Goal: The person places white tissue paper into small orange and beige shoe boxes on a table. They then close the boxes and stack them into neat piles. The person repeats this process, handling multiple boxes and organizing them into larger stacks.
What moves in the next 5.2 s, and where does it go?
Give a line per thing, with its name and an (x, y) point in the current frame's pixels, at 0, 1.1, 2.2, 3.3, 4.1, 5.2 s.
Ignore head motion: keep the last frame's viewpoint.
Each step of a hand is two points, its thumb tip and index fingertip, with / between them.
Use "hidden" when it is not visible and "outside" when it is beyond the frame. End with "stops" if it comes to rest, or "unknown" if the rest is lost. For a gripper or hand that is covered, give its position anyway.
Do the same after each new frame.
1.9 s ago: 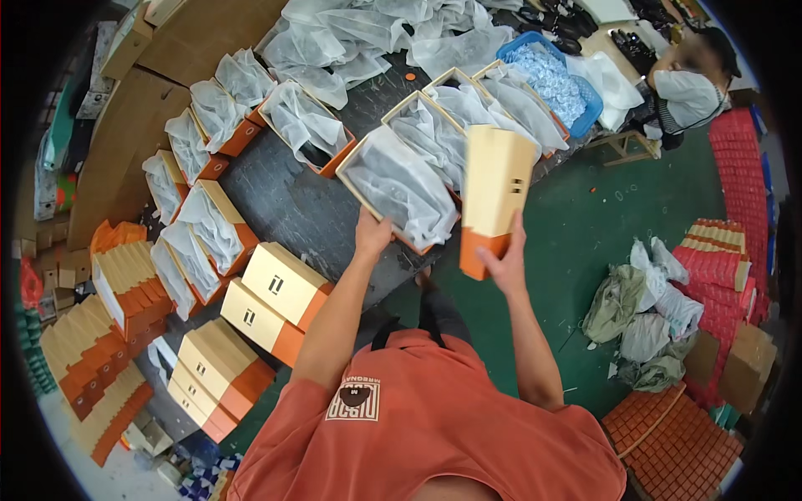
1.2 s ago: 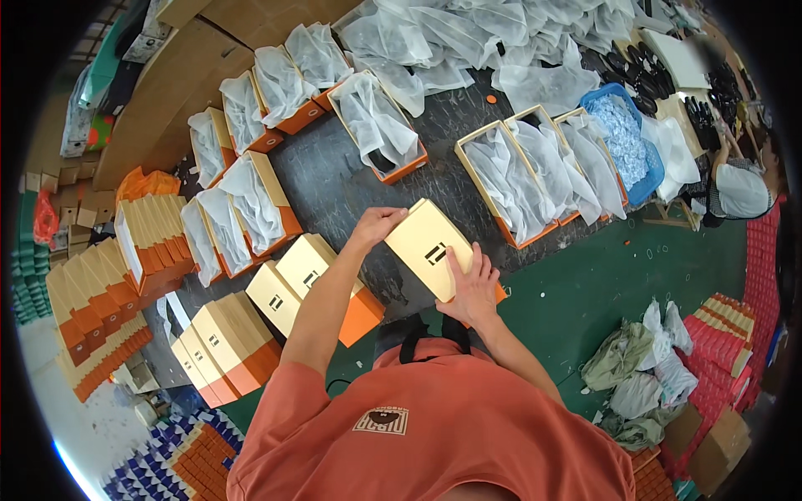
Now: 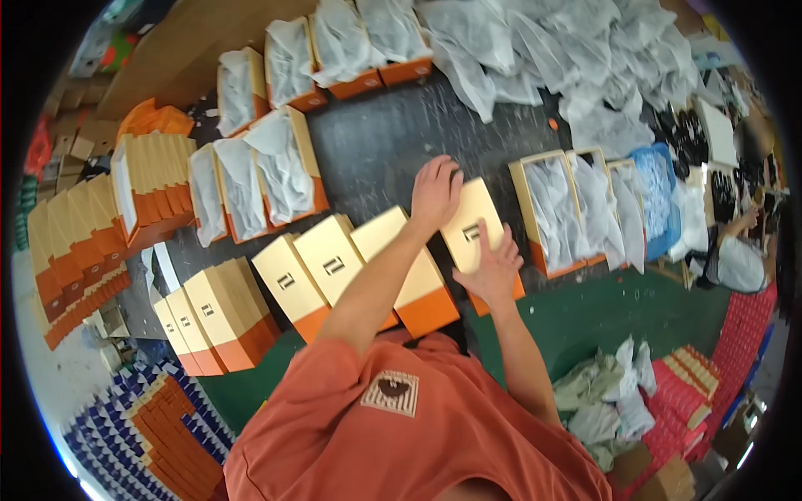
orange and beige shoe box: (406, 272) (430, 251) (170, 337) stops
orange and beige shoe box: (481, 244) (479, 220) (194, 326) stops
orange and beige shoe box: (338, 267) (379, 284) (155, 347) stops
orange and beige shoe box: (287, 165) (287, 165) (287, 165) (390, 232) (381, 231) (351, 251)
orange and beige shoe box: (343, 48) (343, 48) (343, 48) (343, 48) (343, 48) (438, 229)
nested shoe box lids: hidden hidden hidden (479, 239) (382, 229) (437, 225)
left hand: (457, 172)/(448, 160) (381, 293)/(357, 280) (128, 436)/(109, 438) (397, 252)/(390, 236) (355, 190)/(356, 185) (421, 161)/(414, 156)
right hand: (460, 271)/(484, 219) (485, 227)/(486, 207) (145, 223)/(120, 227) (464, 299)/(507, 253) (394, 288)/(403, 240) (423, 274)/(447, 220)

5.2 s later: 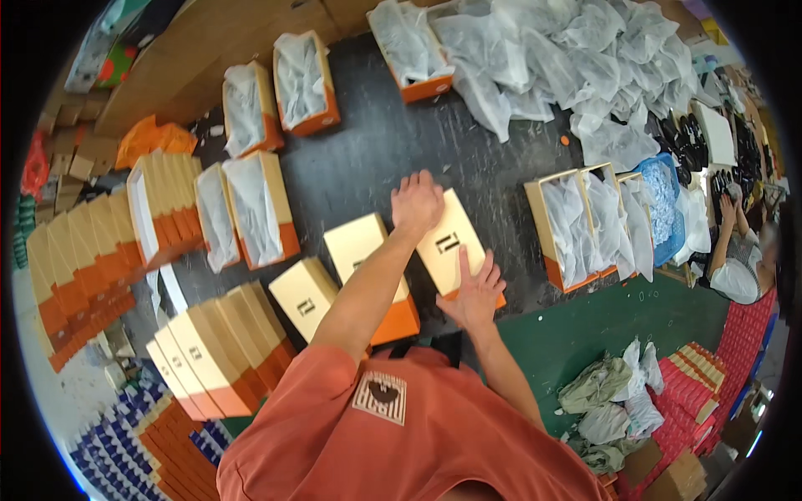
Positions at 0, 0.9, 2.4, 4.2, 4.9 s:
orange and beige shoe box: (308, 302) (289, 322) (149, 382) stops
orange and beige shoe box: (371, 276) (329, 309) (162, 379) stops
orange and beige shoe box: (456, 250) (390, 275) (185, 374) stops
orange and beige shoe box: (259, 209) (259, 209) (259, 209) (277, 291) (288, 271)
orange and beige shoe box: (305, 83) (305, 83) (305, 83) (305, 83) (325, 101)
shoe box lid: hidden hidden (395, 211) (283, 288) hidden
nested shoe box lids: hidden hidden hidden (149, 204) (457, 217)
left hand: (438, 183)/(429, 178) (265, 383)/(222, 355) (318, 330)/(313, 315) (139, 179)/(142, 191) (350, 168)/(356, 151)
right hand: (443, 296)/(466, 243) (421, 272)/(415, 252) (441, 248)/(446, 228) (315, 249)/(316, 229) (442, 267)/(482, 228)

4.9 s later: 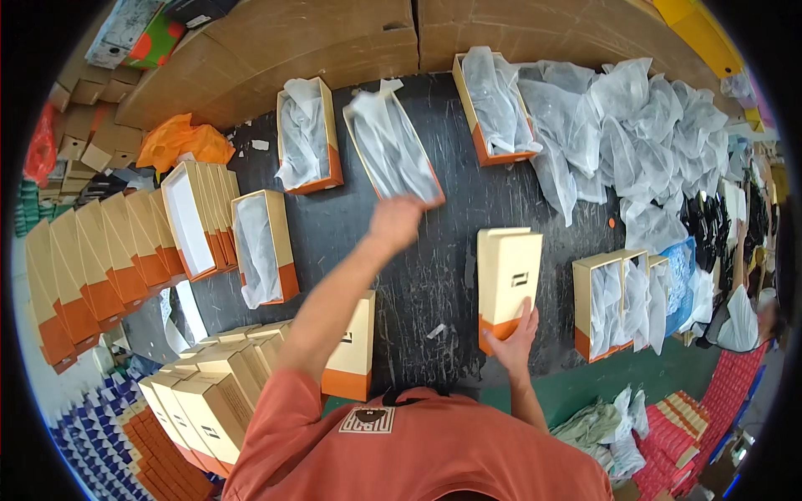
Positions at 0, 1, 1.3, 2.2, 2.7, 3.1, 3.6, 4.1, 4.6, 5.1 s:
orange and beige shoe box: (350, 344) (350, 344) (350, 344) (350, 344) (346, 331) (361, 350) (144, 473) (146, 442) stops
orange and beige shoe box: (392, 148) (427, 297) (413, 317) (413, 317) (413, 317) (435, 319) (166, 452) stops
orange and beige shoe box: (495, 105) (495, 105) (488, 119) (493, 299) (475, 286) (483, 302) (205, 453) (203, 464) stops
nested shoe box lids: (508, 286) (426, 297) (535, 310) (494, 297) hidden hidden hidden hidden hidden hidden
nested shoe box lids: hidden hidden hidden hidden hidden hidden hidden (163, 271) (201, 272) (471, 298)
left hand: (411, 226)/(418, 207) (429, 206)/(425, 184) (487, 195)/(489, 182) (475, 237)/(467, 228) (347, 341)/(333, 330) (371, 406)/(329, 371) (163, 483)/(150, 455) (212, 465)/(207, 447) (367, 420)/(360, 407) (292, 302)/(267, 288)
right hand: (488, 331)/(530, 298) (425, 358)/(451, 309) (502, 348)/(549, 308) (468, 332)/(495, 282) (475, 299)/(493, 268) (488, 293)/(482, 278) (247, 490)/(227, 439) (209, 307)/(197, 292) (261, 275)/(250, 251) (465, 338)/(502, 295)

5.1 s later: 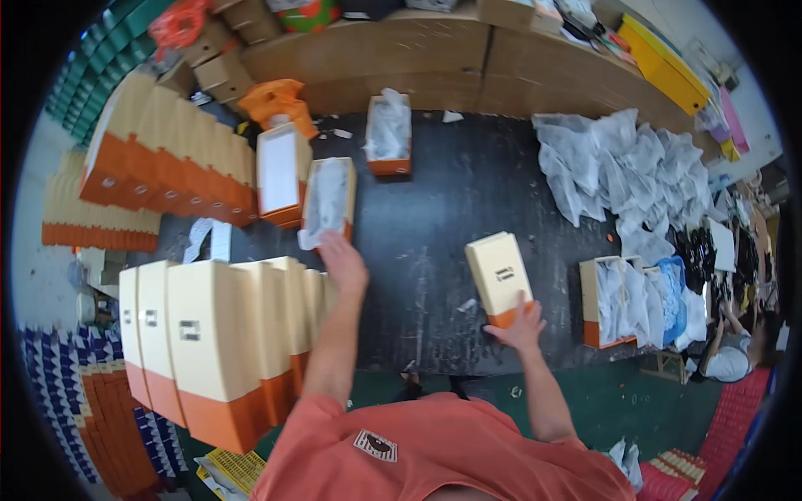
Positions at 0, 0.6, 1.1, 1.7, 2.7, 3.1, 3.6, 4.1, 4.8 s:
orange and beige shoe box: (328, 203) (458, 278) (476, 299) (414, 308) stops
orange and beige shoe box: (388, 133) (388, 133) (388, 133) (455, 191) (486, 281) (470, 287) (489, 296) stops
orange and beige shoe box: (606, 302) (606, 302) (606, 302) (606, 302) (606, 302) (606, 302) (606, 302) (580, 323) (570, 316)
nested shoe box lids: (503, 279) (506, 288) (479, 292) (538, 285) (485, 273) hidden hidden hidden hidden
nested shoe box lids: (281, 170) (281, 170) (281, 170) (281, 170) (280, 174) (380, 162) (642, 346) (577, 357) (604, 341)
left hand: (344, 259)/(328, 237) (452, 288)/(449, 277) (441, 266)/(436, 270) (466, 246)/(472, 235) (315, 198)/(293, 197) (403, 162)/(394, 176) (610, 353)/(606, 334) (563, 289)/(552, 273) (604, 295)/(588, 271)
right hand: (489, 327)/(525, 291) (510, 352)/(530, 306) (488, 348)/(493, 302) (516, 330)/(550, 296) (475, 324)/(501, 281) (473, 313)/(498, 287) (629, 371)/(622, 356) (566, 397)/(596, 370) (589, 383)/(622, 352)

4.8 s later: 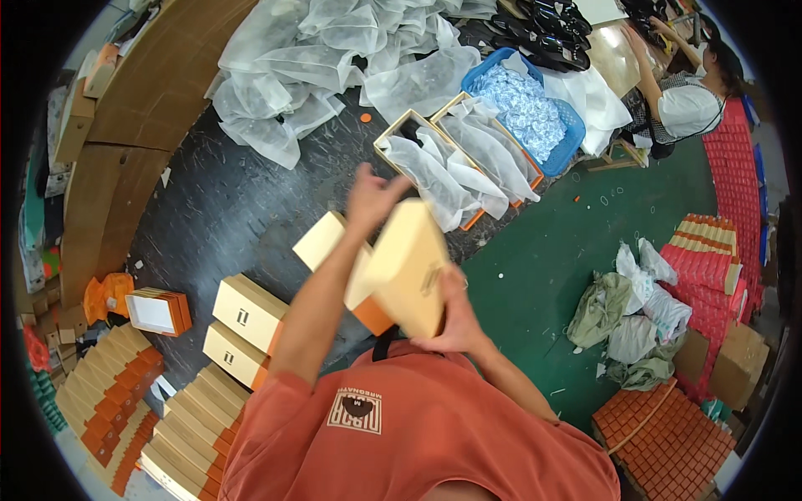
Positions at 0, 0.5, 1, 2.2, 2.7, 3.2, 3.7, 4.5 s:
orange and beige shoe box: (254, 313) (254, 313) (254, 313) (172, 469) outside outside outside hidden
orange and beige shoe box: (341, 266) (341, 266) (341, 266) (179, 480) outside outside outside hidden
orange and beige shoe box: (430, 169) (426, 212) (412, 216) (154, 447) outside outside outside hidden
nested shoe box lids: (409, 266) (461, 258) (408, 214) hidden hidden hidden hidden hidden
nested shoe box lids: (157, 312) (157, 312) (157, 312) (157, 312) (157, 312) (154, 329) (224, 268) (399, 238)
left hand: (398, 188)/(366, 173) (373, 188)/(353, 185) (372, 167)/(363, 164) outside outside (298, 458)/(299, 454) (244, 455)/(232, 435) (503, 288)/(512, 243)
right hand: (419, 328)/(444, 261) (462, 301)/(480, 256) (427, 248)/(429, 189) (211, 363)/(200, 354) (193, 497)/(172, 473) (191, 334)/(169, 342) (254, 264)/(250, 241) (433, 282)/(424, 236)

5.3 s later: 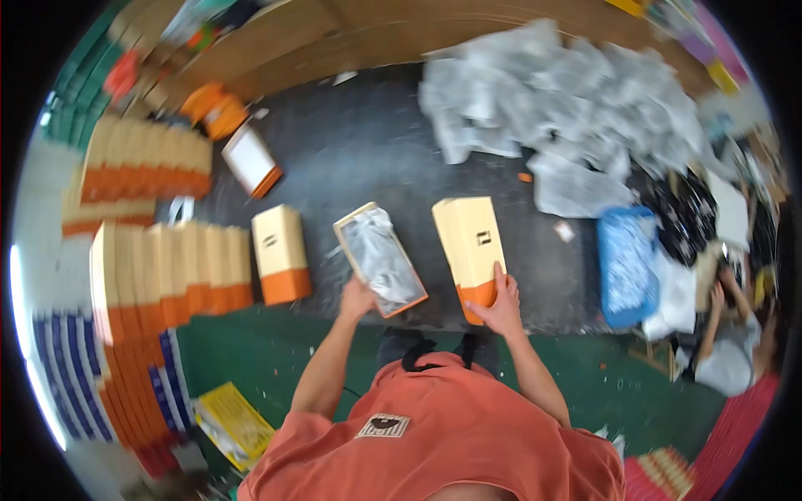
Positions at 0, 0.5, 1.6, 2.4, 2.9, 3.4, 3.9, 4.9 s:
orange and beige shoe box: (281, 254) (281, 254) (316, 266) (73, 321) (90, 328) stops
orange and beige shoe box: (380, 259) (395, 269) (364, 254) (59, 274) (89, 271) stops
nested shoe box lids: (471, 254) (402, 278) (480, 239) (480, 239) (480, 239) (480, 239) hidden hidden
left hand: (374, 284)/(368, 271) (367, 216)/(366, 220) (321, 276)/(306, 271) (98, 349)/(83, 345) (186, 384)/(182, 387) (232, 400)/(235, 402) (257, 407)/(261, 407) (294, 416)/(299, 425)
right hand: (464, 309)/(495, 264) (404, 330)/(420, 289) (374, 261)/(389, 246) (65, 232)/(79, 226) (146, 195)/(152, 170) (131, 164)/(148, 144) (139, 150)/(157, 129) (163, 128)/(176, 113)

